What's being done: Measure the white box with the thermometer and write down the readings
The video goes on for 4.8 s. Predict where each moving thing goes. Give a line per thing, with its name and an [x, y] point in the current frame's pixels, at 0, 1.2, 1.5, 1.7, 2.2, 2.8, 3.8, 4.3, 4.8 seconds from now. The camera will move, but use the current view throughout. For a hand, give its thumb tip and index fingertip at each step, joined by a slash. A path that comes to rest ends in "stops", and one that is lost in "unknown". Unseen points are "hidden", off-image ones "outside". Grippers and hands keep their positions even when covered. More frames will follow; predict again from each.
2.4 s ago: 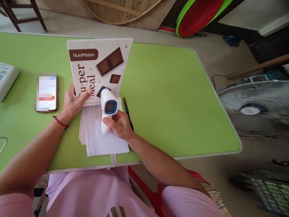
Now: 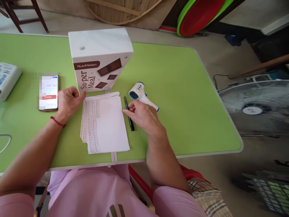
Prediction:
black pen: [129, 114] [131, 117] [126, 120] [124, 121] [122, 121] [123, 121] [123, 120] [125, 118] [126, 118]
left hand: [84, 94]/[75, 99] [95, 116]/[97, 102] stops
right hand: [122, 108]/[128, 107] [109, 115]/[110, 115] [107, 118]/[108, 120] [106, 118]/[108, 121] [105, 117]/[107, 121] [106, 117]/[108, 121] [106, 117]/[109, 121] [108, 116]/[110, 120] [109, 116]/[111, 120]

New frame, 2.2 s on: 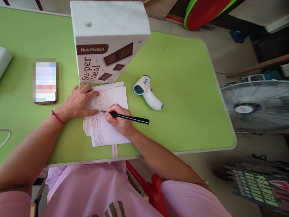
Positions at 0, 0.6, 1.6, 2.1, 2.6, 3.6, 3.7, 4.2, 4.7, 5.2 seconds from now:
white NutriMotion Super Meal box: [106, 46] [106, 46] [106, 46] [106, 46] [106, 46] [106, 46] [106, 46] [106, 46] [106, 46] [91, 44]
white and blue infrared thermometer: [146, 92] [146, 92] [146, 92] [146, 92] [146, 92] [146, 92] [146, 92] [146, 92] [141, 88] hidden
black pen: [125, 116] [126, 116] [127, 116] [129, 114] [131, 114] [136, 116] [132, 114] [116, 114] stops
left hand: [96, 111]/[98, 94] [96, 111]/[98, 95] [96, 111]/[98, 94] [96, 111]/[98, 94] [96, 111]/[98, 94] [96, 110]/[98, 94] [96, 111]/[98, 95] [87, 82]/[77, 81] [89, 82]/[74, 58] [77, 70]/[74, 66]
right hand: [106, 112]/[108, 116] [107, 112]/[109, 116] [107, 112]/[110, 116] [109, 111]/[112, 115] [111, 110]/[112, 115] [117, 104]/[114, 103] [119, 103]/[113, 100] [136, 96]/[136, 89] [134, 98]/[140, 92] [118, 106]/[113, 106]

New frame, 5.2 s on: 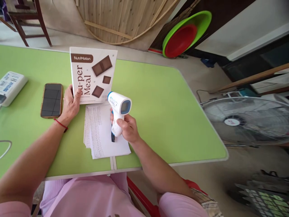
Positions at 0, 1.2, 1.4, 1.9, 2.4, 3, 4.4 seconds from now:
white NutriMotion Super Meal box: [93, 75] [102, 85] [103, 86] [103, 86] [103, 84] [99, 78] [102, 75]
white and blue infrared thermometer: [119, 110] [112, 118] [112, 118] [111, 119] [114, 117] [132, 109] [135, 112]
black pen: [112, 130] hidden hidden hidden hidden hidden [126, 128]
left hand: [81, 90]/[78, 87] [92, 102]/[88, 92] [92, 102]/[88, 92] [93, 104]/[89, 94] [92, 103]/[87, 92] [88, 99]/[84, 87] [94, 120]/[83, 86]
right hand: [115, 119]/[111, 119] [105, 129]/[104, 128] [105, 130]/[104, 127] [104, 131]/[104, 126] [108, 129]/[107, 125] [130, 116]/[132, 109] [106, 126]/[106, 125]

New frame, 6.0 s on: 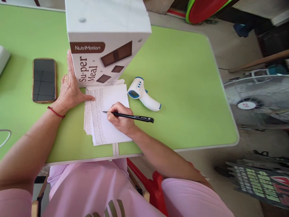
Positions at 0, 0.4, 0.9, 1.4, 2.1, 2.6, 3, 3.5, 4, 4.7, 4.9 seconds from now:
white NutriMotion Super Meal box: [103, 45] [103, 45] [103, 45] [103, 45] [103, 45] [103, 45] [103, 45] [106, 55] [109, 60] stops
white and blue infrared thermometer: [142, 95] [142, 95] [142, 95] [142, 95] [142, 95] [142, 95] [142, 95] [136, 90] [122, 104] stops
black pen: [129, 116] [130, 115] [129, 115] [131, 114] [131, 114] [136, 118] [115, 111] stops
left hand: [94, 105]/[77, 64] [94, 104]/[75, 63] [95, 103]/[76, 61] [95, 104]/[79, 66] [94, 104]/[77, 62] [96, 97]/[77, 56] [91, 83]/[79, 59] [92, 86]/[85, 64] [95, 87]/[89, 74] stops
right hand: [108, 112]/[111, 117] [109, 111]/[112, 115] [109, 112]/[112, 115] [110, 110]/[113, 114] [109, 110]/[113, 114] [115, 105]/[114, 107] [122, 102]/[110, 98] [133, 99]/[135, 94] [109, 117]/[111, 115] [107, 113]/[109, 113] [108, 113]/[110, 114]

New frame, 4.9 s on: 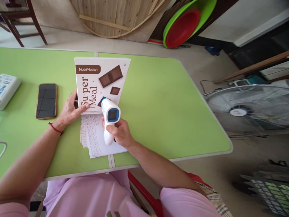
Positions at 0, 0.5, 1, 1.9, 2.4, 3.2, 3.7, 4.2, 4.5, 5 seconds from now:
white NutriMotion Super Meal box: [100, 85] [100, 85] [100, 84] [92, 76] stops
white and blue infrared thermometer: [110, 117] [108, 117] [110, 117] [128, 104] [131, 108] stops
black pen: [111, 124] [111, 124] [111, 124] [111, 124] [111, 124] [125, 128] [129, 127] [125, 129] stops
left hand: [91, 104]/[86, 94] [93, 106]/[87, 94] [91, 105]/[86, 95] [85, 98]/[79, 86] [92, 114]/[76, 86] [94, 118]/[78, 86] stops
right hand: [103, 126]/[106, 127] [101, 126]/[103, 126] [102, 126]/[105, 126] [129, 109]/[130, 101] [113, 118]/[117, 111] [112, 120]/[103, 119] [105, 125]/[107, 127] stops

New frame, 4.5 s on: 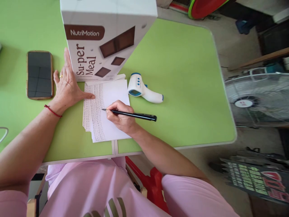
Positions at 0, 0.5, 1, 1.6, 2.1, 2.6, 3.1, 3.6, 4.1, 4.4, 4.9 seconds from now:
white NutriMotion Super Meal box: [104, 34] [104, 34] [104, 34] [104, 34] [104, 34] [104, 34] [104, 34] [104, 34] [97, 25] [102, 30] [106, 42]
white and blue infrared thermometer: [143, 89] [143, 89] [143, 89] [143, 89] [143, 89] [143, 89] [143, 89] [143, 89] [136, 87] [137, 87] [126, 94]
black pen: [130, 114] [130, 114] [130, 113] [132, 111] [132, 111] [132, 111] [137, 109] [117, 109] [115, 108] [115, 108] hidden
left hand: [95, 101]/[78, 56] [95, 101]/[79, 57] [95, 101]/[79, 59] [94, 101]/[78, 59] [94, 101]/[79, 61] [93, 101]/[79, 63] [94, 101]/[78, 61] [91, 80]/[73, 44] [87, 74]/[73, 48] [90, 75]/[81, 55] [90, 75]/[86, 65]
right hand: [106, 112]/[108, 114] [106, 111]/[109, 113] [106, 110]/[110, 112] [108, 109]/[111, 112] [108, 109]/[111, 112] [109, 108]/[111, 111] [112, 105]/[113, 108] [120, 100]/[108, 96] [134, 98]/[139, 86] [133, 95]/[137, 89] [114, 106]/[109, 108]

